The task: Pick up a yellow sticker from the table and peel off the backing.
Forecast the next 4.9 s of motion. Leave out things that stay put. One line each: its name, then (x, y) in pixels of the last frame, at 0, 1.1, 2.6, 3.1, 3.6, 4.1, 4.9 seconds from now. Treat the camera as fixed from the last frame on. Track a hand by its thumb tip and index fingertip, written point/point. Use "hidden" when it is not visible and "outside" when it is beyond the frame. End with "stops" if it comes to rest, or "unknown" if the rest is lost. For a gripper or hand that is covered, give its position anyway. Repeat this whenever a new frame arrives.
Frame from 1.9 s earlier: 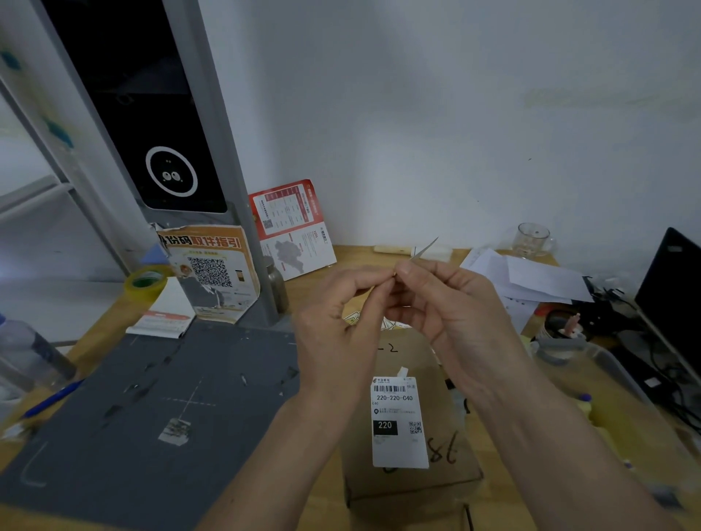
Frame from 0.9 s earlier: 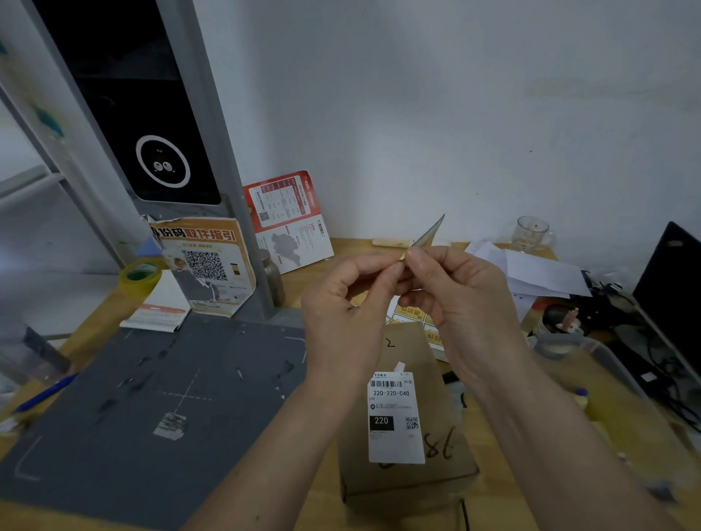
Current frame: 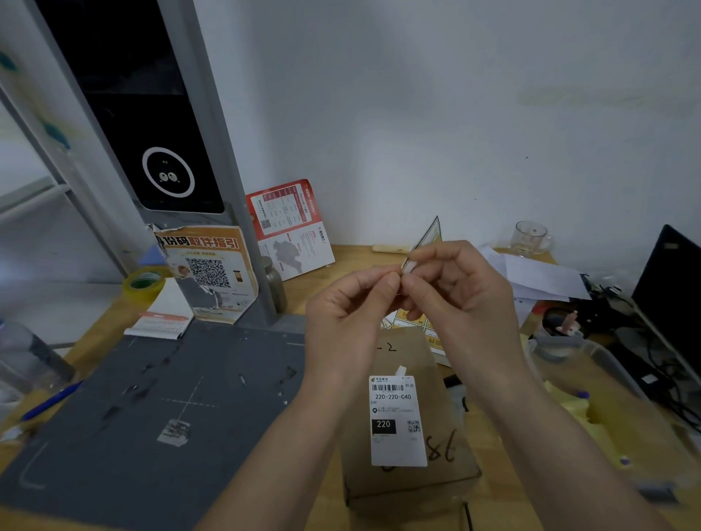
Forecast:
yellow printed sticker with backing: (423, 245) (415, 272) (409, 325) (406, 303) (405, 286) (408, 315) (410, 322)
left hand: (392, 280)/(403, 269) (400, 280)/(414, 270) (415, 292)/(426, 277) (411, 281)/(422, 269) (410, 275)/(415, 261) (408, 276)/(418, 260) (408, 278)/(421, 264)
right hand: (402, 279)/(406, 261) (406, 284)/(407, 263) (412, 276)/(414, 279) (406, 270)/(408, 273) (410, 268)/(411, 254) (418, 270)/(414, 264) (420, 273)/(415, 272)

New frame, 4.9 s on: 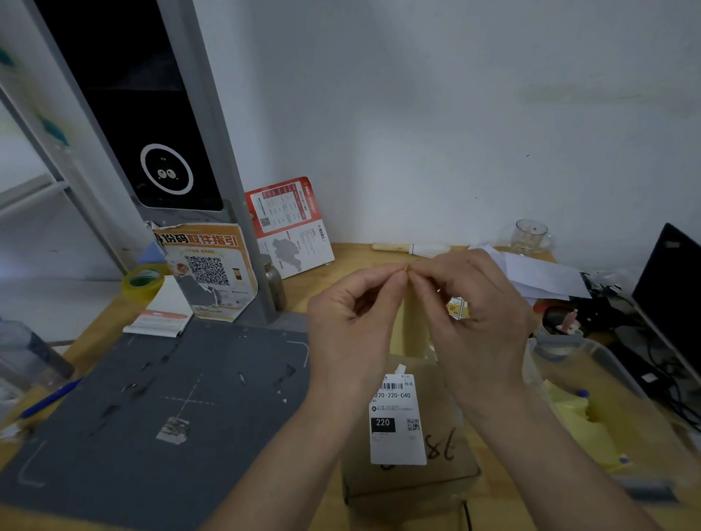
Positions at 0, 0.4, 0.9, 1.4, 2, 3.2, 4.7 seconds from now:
yellow printed sticker with backing: (410, 320) (411, 324) (414, 323) (412, 323) (392, 301) (390, 311) (383, 290)
left hand: (408, 276)/(421, 262) (408, 280)/(423, 266) (412, 281)/(425, 268) (411, 282)/(423, 266) (418, 282)/(426, 272) (419, 285)/(430, 269) (415, 274)/(420, 262)
right hand: (420, 270)/(415, 269) (422, 274)/(417, 273) (422, 274)/(418, 271) (417, 275)/(410, 272) (414, 277)/(419, 272) (424, 276)/(423, 273) (415, 267)/(417, 251)

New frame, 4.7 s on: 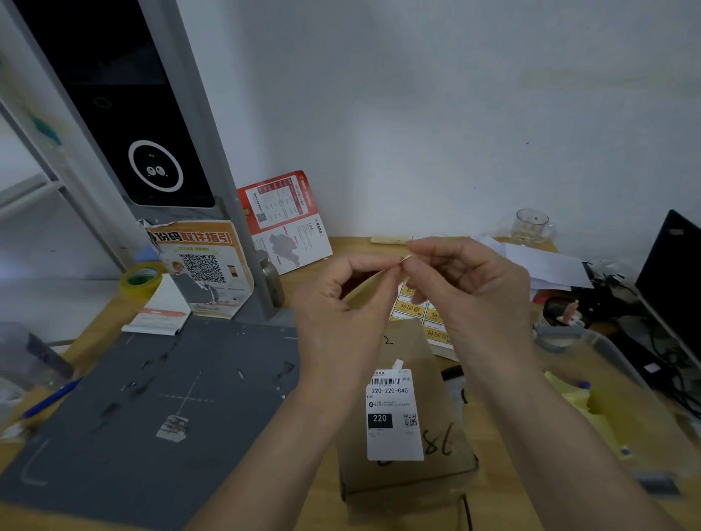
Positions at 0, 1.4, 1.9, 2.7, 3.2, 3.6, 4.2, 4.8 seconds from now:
yellow printed sticker with backing: (370, 287) (422, 242) (433, 244) (409, 285) (402, 305) (397, 287) (399, 278) (382, 286)
left hand: (403, 270)/(408, 258) (404, 273)/(410, 247) (414, 276)/(423, 256) (402, 268)/(412, 255) (383, 268)/(388, 252) (409, 281)/(423, 252) (407, 275)/(413, 255) (406, 275)/(416, 256)
right hand: (403, 263)/(404, 247) (409, 262)/(408, 257) (413, 264)/(416, 255) (403, 273)/(411, 241) (397, 275)/(407, 277) (407, 265)/(413, 265) (400, 273)/(401, 260) (405, 265)/(403, 257)

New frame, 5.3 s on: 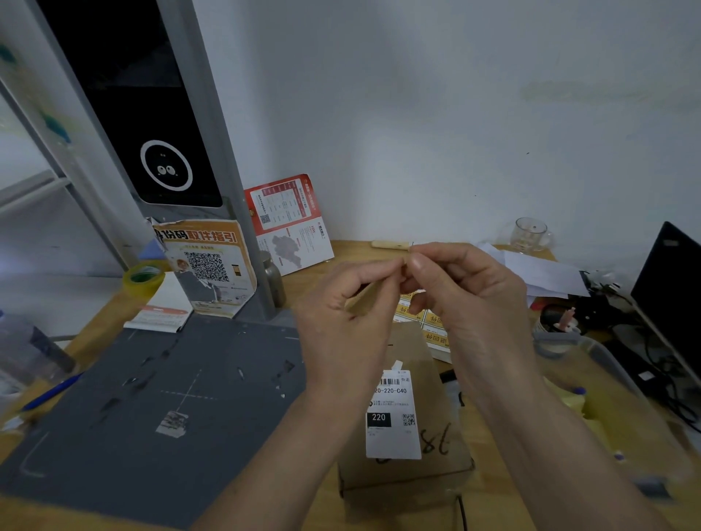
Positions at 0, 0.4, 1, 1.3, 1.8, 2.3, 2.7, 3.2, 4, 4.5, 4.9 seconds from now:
yellow printed sticker with backing: (372, 290) (375, 291) (386, 290) (384, 289) (386, 290) (402, 300) (387, 293) (393, 294) (404, 282) (408, 323) (406, 306)
left hand: (400, 271)/(405, 255) (405, 272)/(405, 259) (405, 273)/(399, 269) (407, 273)/(404, 269) (412, 278)/(405, 273) (414, 275)/(409, 269) (415, 278)/(410, 273) (414, 279)/(407, 268) (408, 284)/(390, 255) (417, 296)/(409, 282) (400, 285)/(392, 269)
right hand: (409, 261)/(409, 255) (410, 262)/(404, 253) (409, 264)/(401, 249) (407, 262)/(404, 248) (413, 260)/(407, 251) (414, 264)/(413, 248) (417, 260)/(414, 250) (426, 262)/(409, 261) (453, 240)/(441, 270) (400, 270)/(405, 274) (433, 256)/(419, 269)

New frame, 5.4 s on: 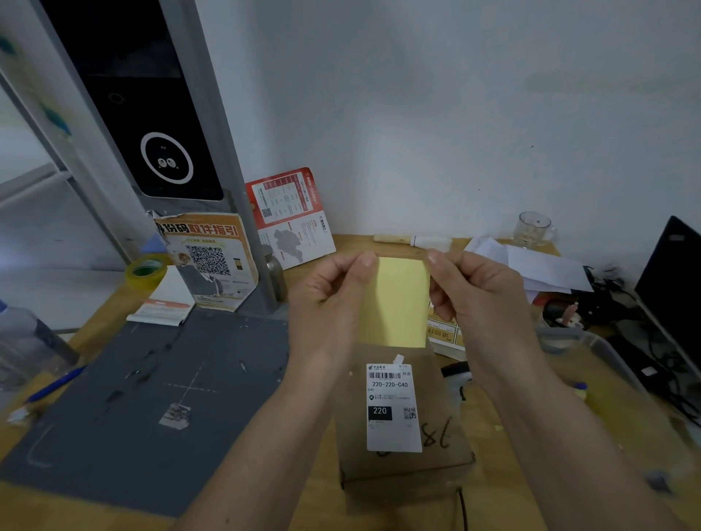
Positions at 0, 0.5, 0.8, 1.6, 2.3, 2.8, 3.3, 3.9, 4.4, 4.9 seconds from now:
yellow printed sticker with backing: (394, 302) (403, 319) (418, 306) (417, 298) (411, 299) (412, 300) (410, 303) (401, 302) stops
left hand: (371, 254)/(380, 256) (397, 273)/(395, 270) (407, 282)/(420, 261) (411, 279)/(426, 266) (403, 271)/(415, 264) (402, 272)/(414, 265) (405, 274)/(410, 273) (404, 271)/(413, 266) (398, 271)/(408, 271) (401, 270)/(411, 272)
right hand: (429, 253)/(418, 275) (397, 284)/(404, 289) (411, 283)/(421, 282) (416, 284)/(413, 284) (405, 280)/(408, 283) (411, 281)/(411, 283) (408, 283)/(410, 286) (411, 275)/(412, 273) (414, 272)/(404, 266) (411, 274)/(406, 263)

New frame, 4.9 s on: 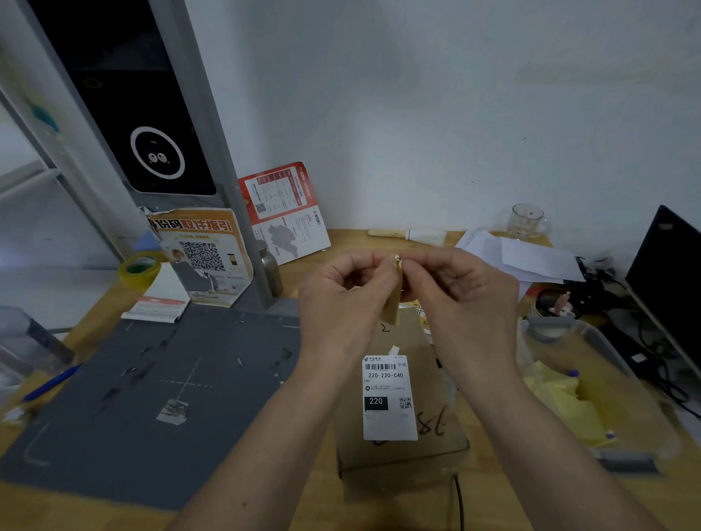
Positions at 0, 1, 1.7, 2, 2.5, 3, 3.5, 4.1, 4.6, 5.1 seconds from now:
yellow printed sticker with backing: (393, 294) (402, 309) (402, 312) (406, 301) (400, 305) (401, 313) (388, 328) (402, 315) (421, 305) (420, 303)
left hand: (393, 260)/(403, 261) (399, 268)/(409, 264) (405, 269)/(411, 268) (407, 267)/(404, 253) (391, 259)/(401, 261) (402, 268)/(410, 267) (407, 291)/(412, 291) (414, 283)/(405, 273) (413, 282)/(416, 278) (404, 275)/(413, 281)
right hand: (403, 263)/(398, 253) (400, 271)/(401, 259) (410, 261)/(399, 257) (414, 260)/(403, 265) (407, 266)/(401, 263) (415, 267)/(407, 282) (417, 293)/(413, 308) (409, 285)/(423, 307) (413, 279)/(411, 285) (413, 282)/(410, 284)

